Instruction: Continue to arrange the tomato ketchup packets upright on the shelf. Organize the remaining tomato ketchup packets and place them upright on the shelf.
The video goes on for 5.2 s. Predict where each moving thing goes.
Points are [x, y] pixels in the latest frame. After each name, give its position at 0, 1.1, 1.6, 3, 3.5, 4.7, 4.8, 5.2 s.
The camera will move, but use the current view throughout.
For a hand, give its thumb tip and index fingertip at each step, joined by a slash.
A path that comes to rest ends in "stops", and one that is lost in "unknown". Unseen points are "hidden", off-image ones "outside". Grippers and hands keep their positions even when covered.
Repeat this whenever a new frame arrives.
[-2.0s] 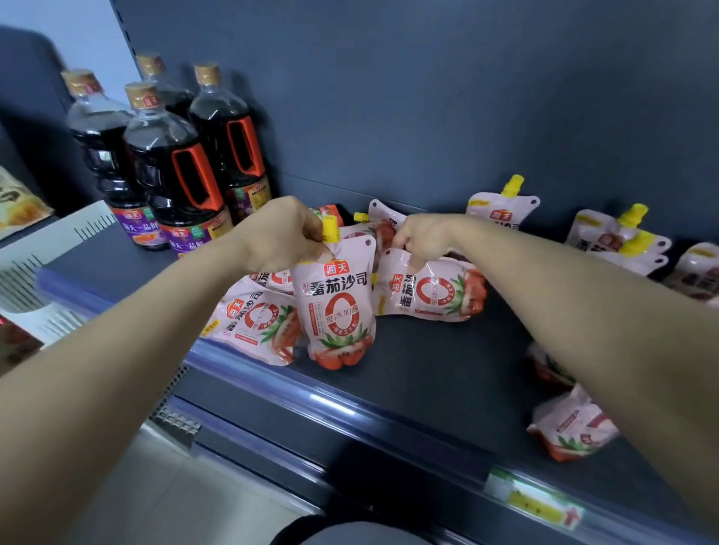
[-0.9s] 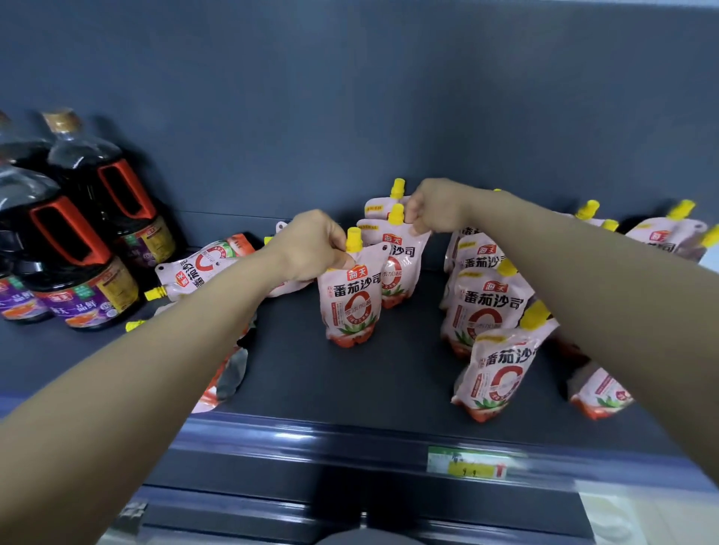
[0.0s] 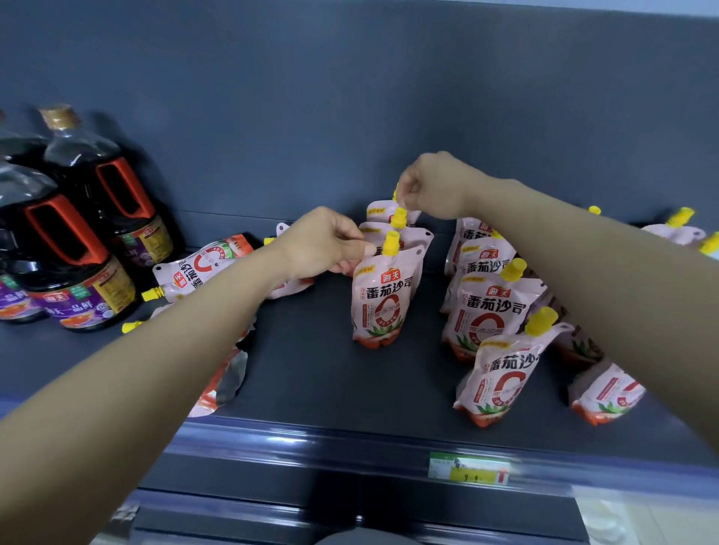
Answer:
pink ketchup pouch with yellow cap: [384, 294] [350, 267] stops
pink ketchup pouch with yellow cap: [219, 382] [175, 378] [176, 372] [157, 348] [204, 353] [234, 349] [209, 335] [149, 301]
pink ketchup pouch with yellow cap: hidden [198, 319] [208, 319] [238, 300] [285, 309] [378, 352] stops
pink ketchup pouch with yellow cap: [283, 231] [283, 231] [283, 231] [283, 231] [283, 231] [283, 231] [283, 231] [303, 258]
left hand: [372, 251]/[368, 255] [139, 367]/[120, 351] [127, 388]/[100, 361] [116, 322]/[107, 305] [202, 311]/[194, 307] [229, 307]/[224, 294] [206, 299]/[203, 291] [156, 273]/[154, 270]
right hand: [411, 193]/[403, 203] [189, 315]/[176, 304] [182, 327]/[168, 296] [194, 282]/[197, 257] [284, 277]/[279, 263] [321, 246]/[334, 249] [302, 237]/[312, 237] [273, 245]/[284, 241]

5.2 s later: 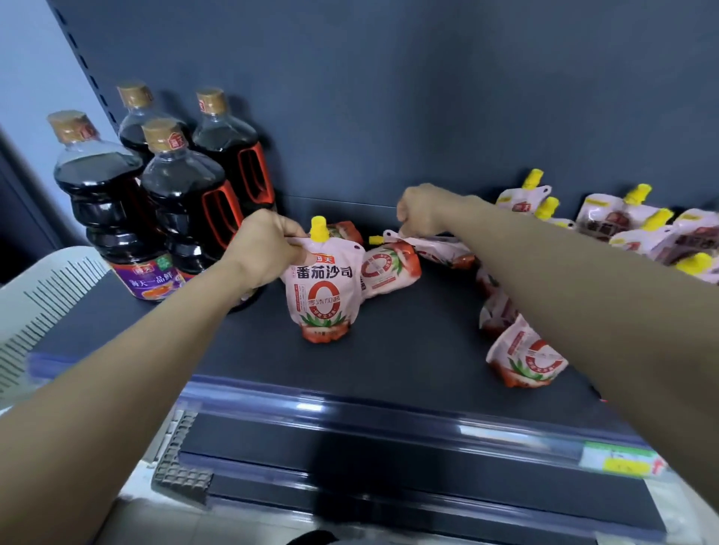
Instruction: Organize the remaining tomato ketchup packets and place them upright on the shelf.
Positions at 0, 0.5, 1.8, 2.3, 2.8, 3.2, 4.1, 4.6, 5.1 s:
pink ketchup pouch with yellow cap: [324, 288] [327, 288] [411, 286] [304, 314] [274, 315] [276, 310] [388, 289] [427, 284] [429, 291]
pink ketchup pouch with yellow cap: [436, 247] [421, 242] [426, 199] stops
pink ketchup pouch with yellow cap: [385, 269] [385, 269] [385, 269] [385, 269] [362, 284] [372, 282] [424, 238] [419, 222] [419, 222]
left hand: [312, 260]/[312, 256] [319, 259]/[318, 254] [411, 264]/[414, 257] [294, 290]/[291, 282] [257, 289]/[254, 285] [260, 283]/[258, 275] [386, 266]/[384, 262] [427, 259]/[426, 255] [328, 238]/[341, 226]
right hand: [405, 233]/[411, 229] [397, 226]/[401, 222] [466, 181]/[461, 184] [372, 263]/[348, 250] [365, 301]/[320, 271] [351, 290]/[335, 260] [451, 210]/[446, 208] [475, 185]/[457, 193] [380, 178]/[365, 175]

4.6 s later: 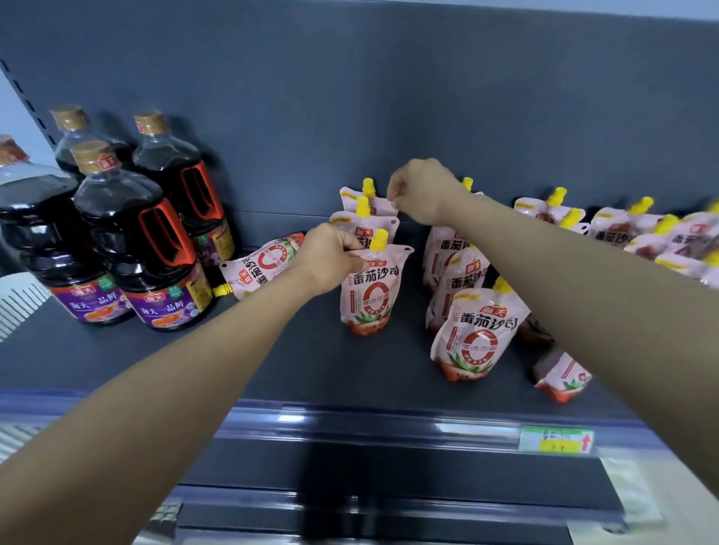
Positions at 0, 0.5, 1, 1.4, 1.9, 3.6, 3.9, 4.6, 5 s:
pink ketchup pouch with yellow cap: [263, 265] [263, 265] [253, 276] [259, 274] [269, 266] [360, 339] [354, 313] stops
left hand: [366, 264]/[366, 261] [266, 249]/[280, 237] [186, 297]/[202, 289] [184, 312]/[203, 302] [195, 295]/[211, 292] [332, 310]/[322, 289] [362, 287]/[362, 258] [666, 191]/[679, 169] outside
right hand: [406, 194]/[392, 202] [313, 191]/[300, 189] [258, 278]/[239, 268] [259, 289]/[241, 260] [252, 270]/[247, 255] [374, 297]/[404, 291] [408, 269]/[405, 262] outside outside

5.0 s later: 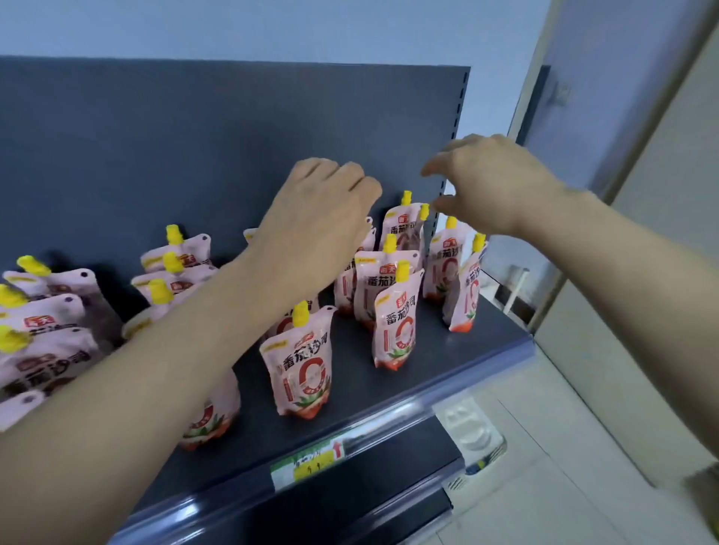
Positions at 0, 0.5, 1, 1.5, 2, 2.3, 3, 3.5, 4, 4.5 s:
pink ketchup pouch with yellow cap: [464, 292] [464, 292] [464, 292] [467, 287] [482, 309] [481, 308] [487, 307] stops
pink ketchup pouch with yellow cap: [447, 258] [447, 258] [447, 258] [448, 240] [455, 251] [457, 251] [474, 251] [480, 251] [475, 250] [497, 246]
left hand: [361, 214]/[365, 194] [465, 238]/[458, 215] [485, 261]/[473, 241] [467, 273]/[480, 271] [487, 287]/[487, 280] [488, 289]/[479, 287] [494, 291]/[493, 285] [496, 284]/[484, 287] [488, 283]/[474, 290] [490, 256]/[489, 256]
right hand: [436, 192]/[427, 168] [490, 206]/[477, 195] [477, 218]/[458, 203] [469, 240]/[464, 234] [461, 240]/[468, 242] [466, 241]/[461, 240] [471, 251]/[464, 252] [471, 247]/[467, 250] [462, 250]/[455, 252] [488, 233]/[473, 237]

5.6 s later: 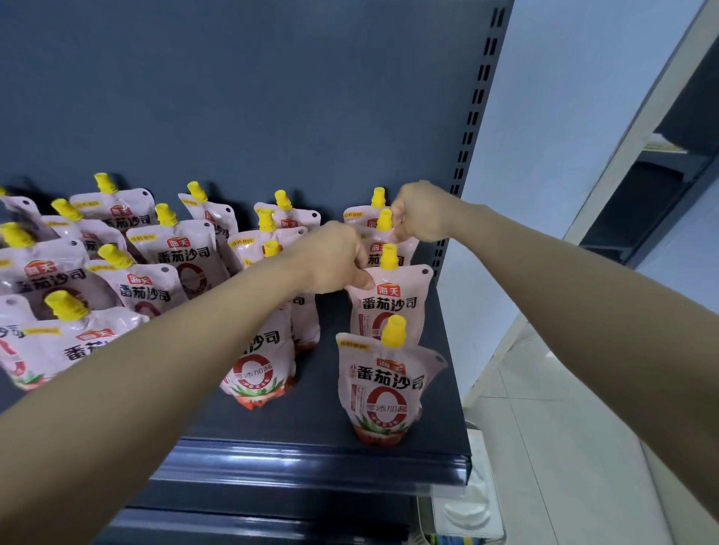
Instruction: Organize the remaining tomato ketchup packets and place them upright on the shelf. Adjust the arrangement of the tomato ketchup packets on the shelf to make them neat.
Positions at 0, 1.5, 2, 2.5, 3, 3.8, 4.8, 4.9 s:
pink ketchup pouch with yellow cap: [389, 300] [385, 304] [385, 304] [385, 304] [385, 304] [391, 290] [378, 311] [378, 311]
pink ketchup pouch with yellow cap: [388, 245] [388, 250] [391, 252] [392, 251] [381, 262] stops
pink ketchup pouch with yellow cap: [368, 217] [383, 219] [397, 217] stops
left hand: [372, 280]/[349, 285] [367, 237]/[362, 232] [373, 240]/[366, 239] [375, 243]/[364, 241] [373, 248]/[362, 251] [379, 360]/[344, 363] [268, 286]/[271, 268] [246, 307]/[243, 276]
right hand: [394, 237]/[404, 232] [404, 219]/[415, 229] [428, 217]/[439, 222] [429, 201]/[432, 209] [399, 219]/[420, 233] [411, 281]/[417, 291] [356, 240]/[338, 233] [321, 252]/[311, 243]

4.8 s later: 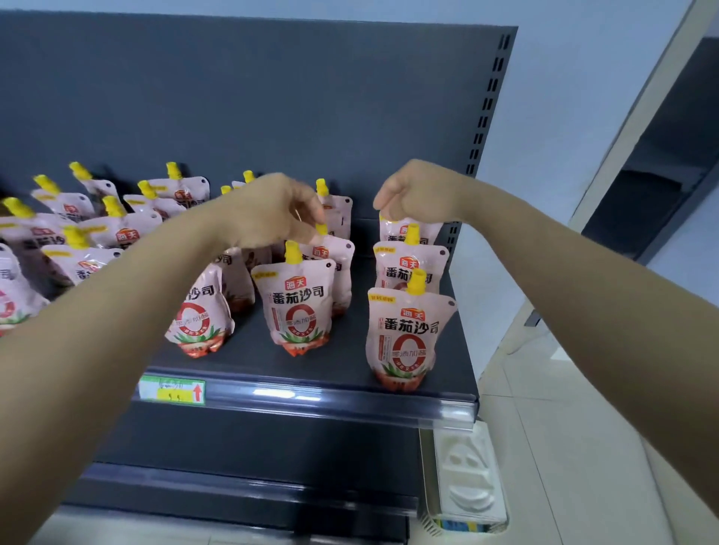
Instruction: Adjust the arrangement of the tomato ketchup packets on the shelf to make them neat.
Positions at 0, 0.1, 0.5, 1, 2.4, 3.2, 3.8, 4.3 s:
pink ketchup pouch with yellow cap: [297, 305] [297, 305] [298, 305] [291, 326] stops
pink ketchup pouch with yellow cap: [330, 261] [330, 261] [326, 251] [313, 261] [312, 270] [310, 283] stops
pink ketchup pouch with yellow cap: [331, 225] [331, 225] [331, 225] [331, 225] [331, 225] [320, 236] [327, 241] [327, 239]
left hand: [325, 240]/[327, 228] [307, 257]/[302, 236] [274, 288]/[256, 289] [266, 301]/[278, 301] [287, 252]/[287, 253] [299, 225]/[295, 225] [299, 224]/[298, 229] [302, 232]/[298, 230]
right hand: [391, 210]/[374, 206] [362, 220]/[352, 215] [334, 243]/[343, 243] [325, 252]/[336, 246] [344, 203]/[345, 205] [350, 207]/[353, 205] [346, 200]/[350, 197] [349, 203]/[352, 206]

